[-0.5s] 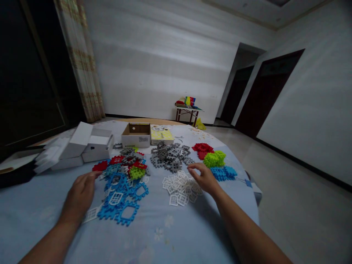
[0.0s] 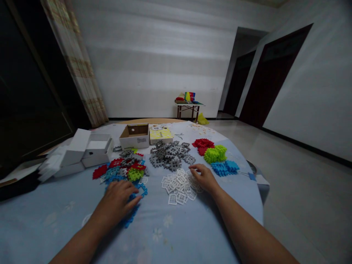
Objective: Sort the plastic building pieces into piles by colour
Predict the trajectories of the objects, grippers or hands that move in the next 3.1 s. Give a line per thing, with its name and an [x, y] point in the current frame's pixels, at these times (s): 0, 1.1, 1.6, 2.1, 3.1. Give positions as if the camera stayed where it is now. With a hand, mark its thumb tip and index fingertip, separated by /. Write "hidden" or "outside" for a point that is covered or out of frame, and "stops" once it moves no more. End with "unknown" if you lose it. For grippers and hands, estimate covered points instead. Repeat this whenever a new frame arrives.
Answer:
blue square frame piece: [141, 190] [162, 179] [217, 162] hidden hidden
blue square frame piece: [130, 217] [130, 217] [130, 217] [130, 217] [140, 201]
left hand: [140, 198]/[139, 194] [149, 181]/[152, 183] unknown
right hand: [192, 170]/[189, 169] [167, 192]/[165, 172] [224, 167]/[217, 156] [209, 167]/[202, 158] [144, 200]/[142, 194]

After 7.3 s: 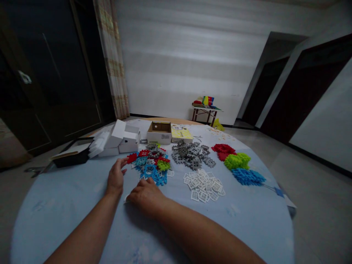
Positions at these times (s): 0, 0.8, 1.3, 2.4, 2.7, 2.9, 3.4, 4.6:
white window piece: hidden [143, 181] [141, 181] [176, 188] [176, 188] [176, 188] [176, 188] hidden
left hand: [119, 160]/[128, 158] [144, 170]/[142, 173] [145, 186]/[143, 180] [174, 170]/[173, 171] [175, 172]/[173, 176] [176, 169]/[174, 174] [194, 161]/[188, 159] [167, 168]/[165, 166]
right hand: [133, 202]/[130, 201] [213, 167]/[208, 164] [219, 171]/[214, 168] stops

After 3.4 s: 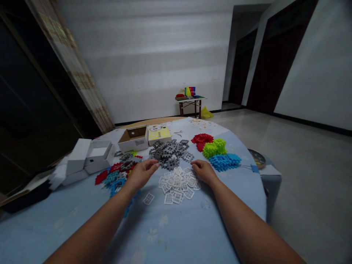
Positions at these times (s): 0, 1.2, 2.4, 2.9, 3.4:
lime green square piece: hidden [135, 173] [172, 165] [211, 143] [213, 146]
left hand: [159, 166]/[159, 164] [136, 180]/[136, 178] [151, 175]/[151, 173] unknown
right hand: [194, 166]/[190, 165] [193, 167]/[190, 165] [176, 175]/[177, 159] [210, 144]/[215, 141] [210, 149]/[210, 146]

